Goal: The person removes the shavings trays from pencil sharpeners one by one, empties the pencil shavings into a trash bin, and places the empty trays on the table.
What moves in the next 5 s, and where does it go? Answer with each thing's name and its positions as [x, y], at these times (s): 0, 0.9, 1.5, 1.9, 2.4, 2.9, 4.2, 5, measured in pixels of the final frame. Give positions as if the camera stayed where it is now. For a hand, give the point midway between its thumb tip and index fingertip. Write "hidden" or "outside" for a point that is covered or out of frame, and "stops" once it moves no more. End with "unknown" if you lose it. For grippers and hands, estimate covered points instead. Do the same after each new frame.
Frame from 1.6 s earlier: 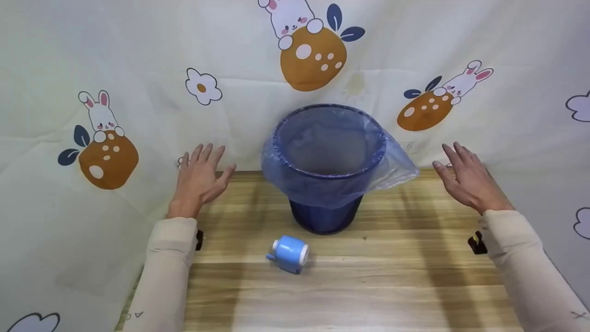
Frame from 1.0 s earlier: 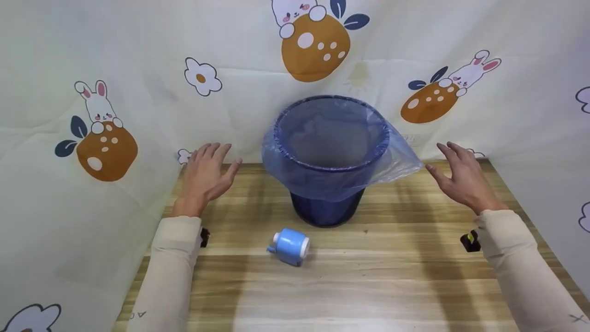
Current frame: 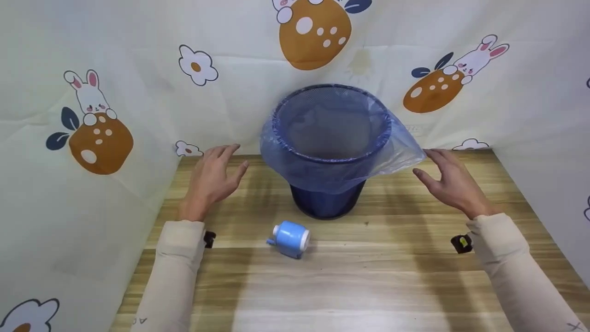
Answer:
blue and white pencil sharpener: [290, 238] [290, 238] [290, 238] [290, 238] [290, 238] [294, 239] [295, 238] [299, 226]
left hand: [239, 157] [265, 180] [278, 198] [288, 208] [299, 227] [300, 240] [299, 243] [303, 229]
right hand: [414, 165] [395, 169] [383, 184] [375, 186] [371, 189] [371, 193] [367, 199] [365, 202]

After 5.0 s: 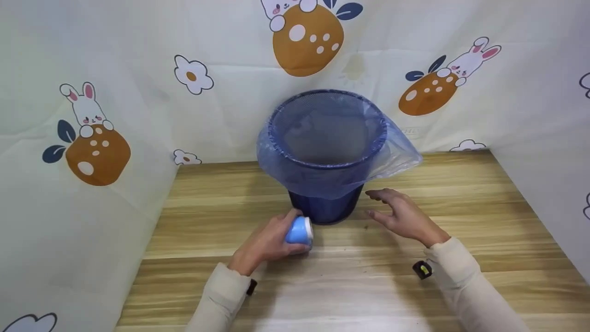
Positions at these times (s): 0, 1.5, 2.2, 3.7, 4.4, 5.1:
blue and white pencil sharpener: [298, 232] [307, 221] [308, 218] [314, 219] [316, 223] [316, 225]
left hand: [302, 234] [312, 224] [314, 220] [320, 222] [322, 226] [321, 228]
right hand: [364, 206] [353, 215] [341, 226] [323, 232] stops

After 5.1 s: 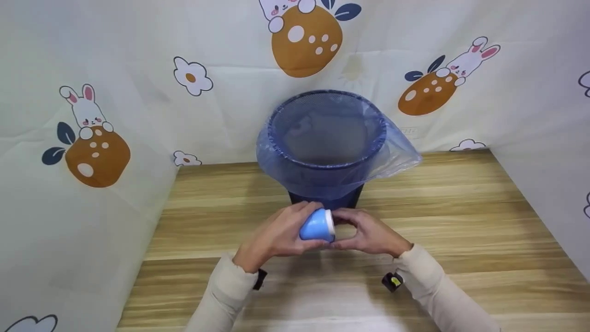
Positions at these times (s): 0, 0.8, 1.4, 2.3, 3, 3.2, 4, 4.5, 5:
blue and white pencil sharpener: [316, 226] [316, 225] [314, 222] [315, 224] [312, 225] [310, 225] [307, 224] stops
left hand: [321, 228] [320, 227] [318, 225] [319, 227] [316, 228] [315, 228] [311, 229] stops
right hand: [322, 234] [322, 233] [325, 229] [323, 232] [325, 233] [326, 232] [331, 231] stops

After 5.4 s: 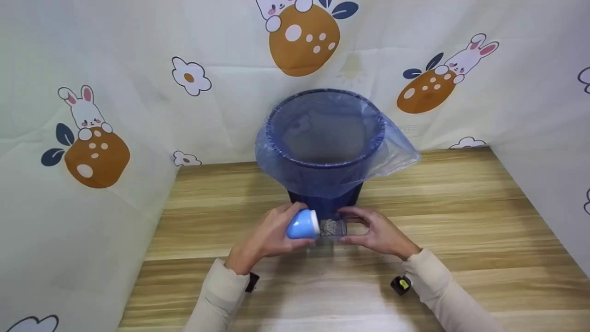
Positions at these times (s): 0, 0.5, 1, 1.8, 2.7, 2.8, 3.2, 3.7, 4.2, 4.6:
blue and white pencil sharpener: [302, 225] [302, 227] [300, 230] [299, 233] [298, 234] stops
left hand: [306, 228] [306, 231] [304, 233] [303, 236] [301, 238] [301, 238] [301, 239] stops

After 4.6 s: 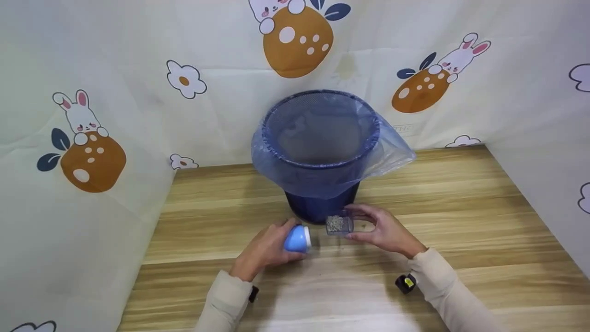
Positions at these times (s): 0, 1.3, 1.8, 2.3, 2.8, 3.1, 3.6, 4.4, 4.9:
clear plastic shavings tray: [339, 224] [347, 219] [352, 217] [357, 215] [359, 215] [361, 215] [365, 213] stops
left hand: [299, 244] [294, 223] [294, 213] [296, 202] [298, 193] [299, 189] [300, 177] stops
right hand: [342, 225] [350, 221] [354, 219] [360, 218] [363, 217] [364, 217] [368, 216] stops

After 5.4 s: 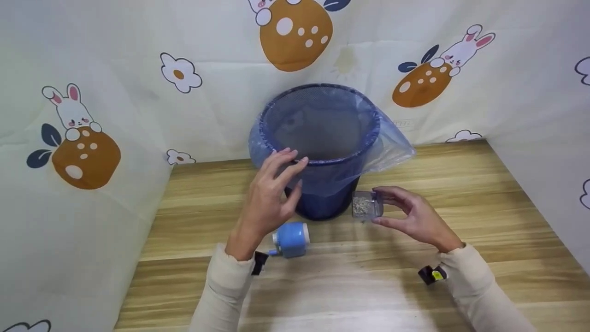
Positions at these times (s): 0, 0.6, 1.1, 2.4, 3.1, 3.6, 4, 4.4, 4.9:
clear plastic shavings tray: [368, 205] [369, 200] [371, 190] [379, 167] [380, 152] [369, 141] [359, 132] [352, 127] [343, 125]
right hand: [371, 209] [373, 203] [376, 193] [384, 170] [385, 154] [374, 142] [366, 133] [359, 129] [350, 129]

